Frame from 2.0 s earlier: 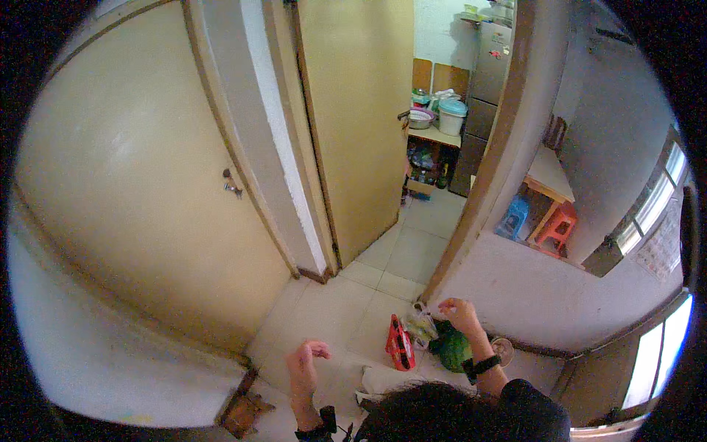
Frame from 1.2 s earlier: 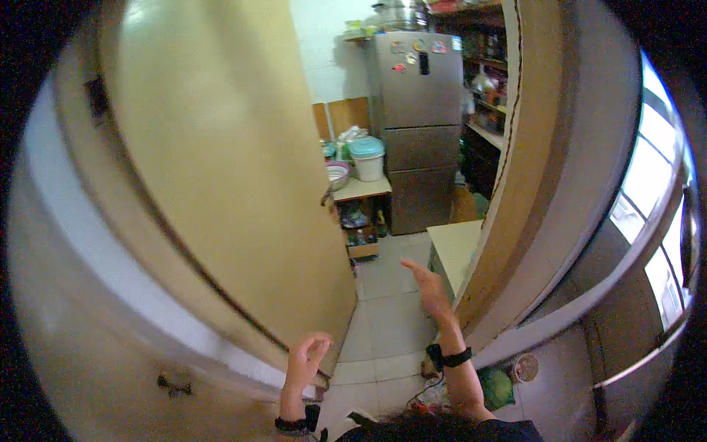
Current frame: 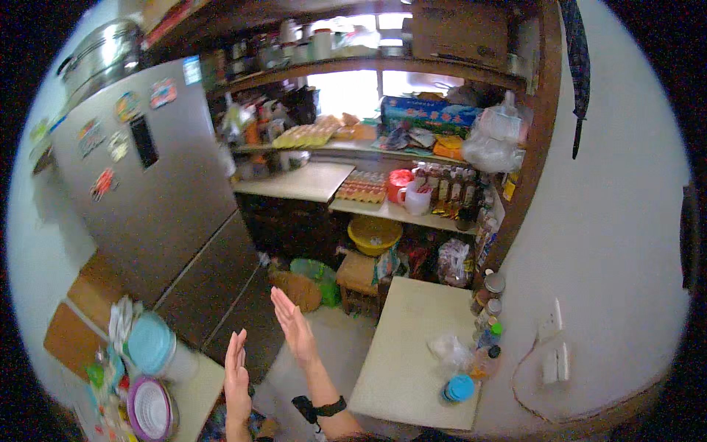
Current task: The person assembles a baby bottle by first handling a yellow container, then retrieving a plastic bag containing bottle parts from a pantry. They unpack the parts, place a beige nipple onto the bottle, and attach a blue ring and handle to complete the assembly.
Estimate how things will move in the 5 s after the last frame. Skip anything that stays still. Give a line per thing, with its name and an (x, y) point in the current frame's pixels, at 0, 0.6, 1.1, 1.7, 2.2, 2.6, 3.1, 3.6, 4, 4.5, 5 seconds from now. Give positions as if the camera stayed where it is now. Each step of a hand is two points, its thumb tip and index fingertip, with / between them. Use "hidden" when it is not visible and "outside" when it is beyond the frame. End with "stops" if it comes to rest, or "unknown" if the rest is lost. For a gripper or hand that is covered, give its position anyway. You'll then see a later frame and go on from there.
pink and blue mold set in a clear plastic bag: (503, 125) (503, 125) (503, 125) (507, 126) (516, 106) (484, 72) (437, 122) (362, 200) (305, 297) (274, 310) (273, 344)
left hand: (241, 360)/(235, 330) (354, 234)/(375, 226) (388, 180)/(403, 177) (397, 185)/(408, 184) (402, 199)/(411, 197) (396, 200)/(406, 201) (384, 196)/(406, 200) (360, 193)/(397, 218) (322, 259)/(327, 282) (296, 276)/(291, 310) (287, 321)/(289, 354)
right hand: (297, 307)/(280, 289) (442, 246)/(445, 227) (462, 116)/(499, 113) (497, 128)/(527, 118) (507, 102)/(536, 103) (488, 67)/(498, 68) (446, 118)/(451, 113) (332, 221)/(381, 197) (248, 290)/(280, 270) (244, 295)/(262, 299) (247, 339)/(266, 346)

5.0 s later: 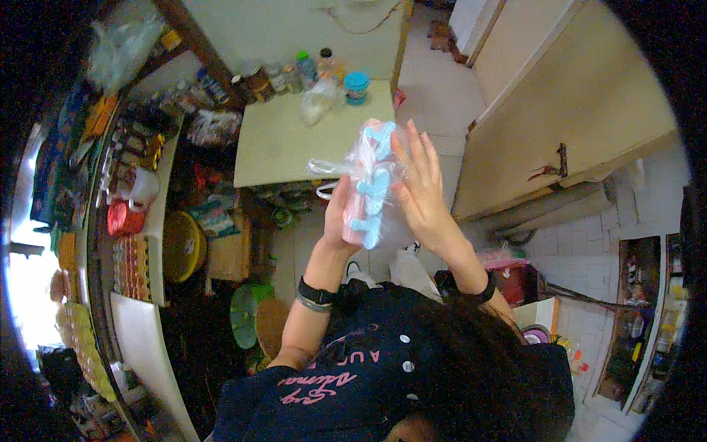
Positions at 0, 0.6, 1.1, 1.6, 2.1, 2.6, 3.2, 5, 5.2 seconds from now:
pink and blue mold set in a clear plastic bag: (371, 185) (475, 85) (498, 37) (471, 1) outside outside outside outside outside
left hand: (337, 173)/(373, 158) (441, 77)/(459, 76) (487, 38)/(496, 46) (459, 3)/(466, 7) outside unknown
right hand: (393, 184)/(393, 136) (492, 80)/(500, 60) (510, 27)/(500, 23) outside outside outside outside outside outside

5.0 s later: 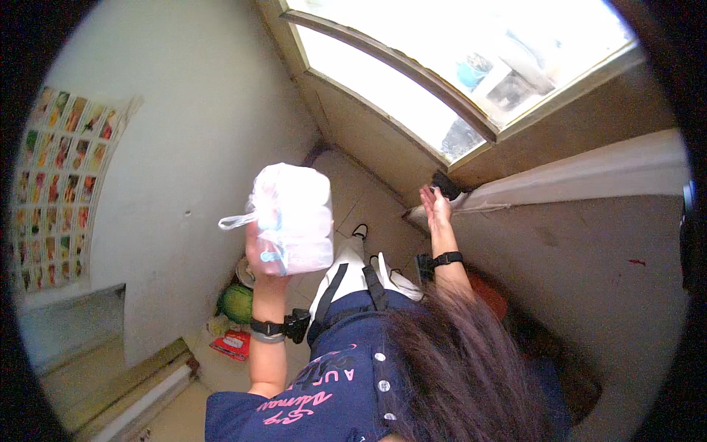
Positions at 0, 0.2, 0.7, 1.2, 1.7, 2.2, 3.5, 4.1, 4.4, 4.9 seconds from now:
pink and blue mold set in a clear plastic bag: (292, 219) (302, 216) (281, 233) (246, 251) (254, 247) (307, 213) hidden hidden hidden hidden
wooden door with glass panes: (425, 99) (419, 88) (410, 88) (460, 89) (505, 88) (419, 56) (258, 67) (228, 65) (241, 125) hidden
left hand: (250, 220)/(283, 187) (252, 215)/(278, 186) (248, 220)/(274, 189) (246, 222)/(279, 181) (265, 237)/(280, 200) (330, 256)/(322, 240) unknown
right hand: (437, 184)/(429, 186) (438, 176)/(430, 178) (388, 216)/(388, 216) (438, 217)/(435, 207) (443, 181)/(441, 166) (367, 143)/(361, 137) (378, 127)/(364, 130) (428, 107)/(417, 116) (387, 137)/(396, 126) (497, 157)/(491, 145)

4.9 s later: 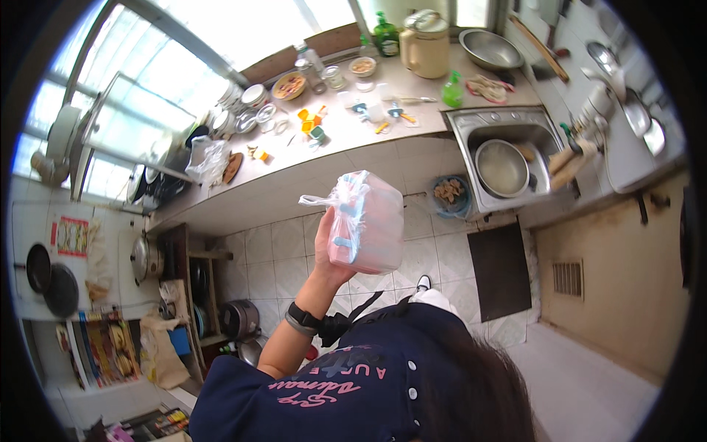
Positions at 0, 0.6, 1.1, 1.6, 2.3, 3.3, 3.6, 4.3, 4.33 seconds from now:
pink and blue mold set in a clear plastic bag: (366, 222) (194, 183) (224, 163) (246, 172) (232, 154) (218, 158) stops
translucent plastic mold cup: (348, 101) (348, 101) (348, 101) (348, 101) (350, 80) (358, 93) (280, 82) hidden hidden
crumpled beige paper towel: (252, 151) (252, 151) (252, 151) (252, 151) (252, 151) (261, 151) (228, 127) (242, 101) (243, 102)
left hand: (330, 208)/(360, 199) (192, 195)/(206, 183) (234, 174)/(242, 173) (244, 188)/(242, 182) (229, 181)/(225, 173) (258, 145)/(257, 141) (221, 119)/(222, 122) (227, 105)/(228, 102) (230, 108)/(231, 104)
right hand: (502, 381)/(495, 387) (401, 202)/(409, 209) (297, 186)/(301, 186) (352, 134)/(352, 132) (352, 79)/(360, 73) (366, 85)/(372, 79) (289, 79)/(290, 75) (245, 90)/(250, 88) (245, 89)/(250, 88)

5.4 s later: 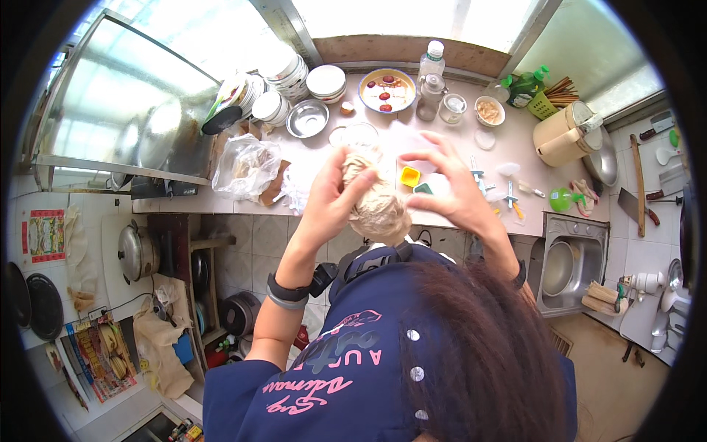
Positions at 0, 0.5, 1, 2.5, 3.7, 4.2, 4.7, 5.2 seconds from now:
translucent plastic mold cup: hidden hidden hidden hidden (388, 204) (388, 212) (393, 221) (379, 202)
crumpled beige paper towel: (376, 201) (379, 205) (360, 209) (365, 165) (406, 186) (424, 209) (406, 180) (405, 189)
left hand: (370, 171)/(369, 157) (361, 186)/(358, 182) (330, 171)/(338, 192) (362, 170)/(371, 154) (408, 225)/(402, 185) (389, 159)/(406, 212) (384, 157)/(416, 224) (377, 150)/(405, 203)
right hand: (407, 191)/(412, 159) (412, 183)/(400, 172) (392, 200)/(411, 209) (391, 175)/(391, 161) (427, 230)/(418, 196) (431, 215)/(415, 195) (426, 200)/(417, 164) (431, 199)/(426, 179)

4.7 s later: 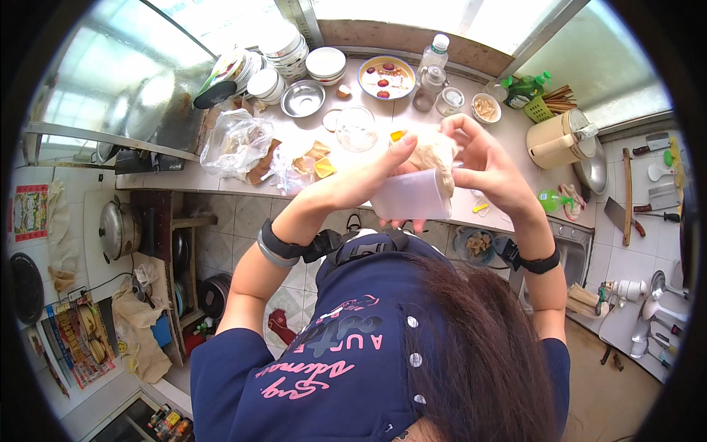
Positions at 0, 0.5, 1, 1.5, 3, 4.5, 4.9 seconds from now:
translucent plastic mold cup: (411, 196) (396, 178) (412, 205) (423, 208) (399, 180) (402, 203) (337, 122)
crumpled beige paper towel: (434, 155) (429, 164) (408, 206) hidden (408, 203) (389, 202) (480, 212)
left hand: (412, 131)/(429, 203) (402, 124)/(418, 183) (429, 147)/(415, 209) (435, 177)/(413, 218) (419, 220)/(415, 129) (393, 219)/(411, 178) (345, 132)/(337, 106)
right hand: (448, 177)/(439, 143) (449, 178)/(443, 159) (462, 236)/(415, 202) (446, 243)/(404, 208) (440, 210)/(436, 198) (415, 234)/(394, 198) (475, 228)/(474, 216)

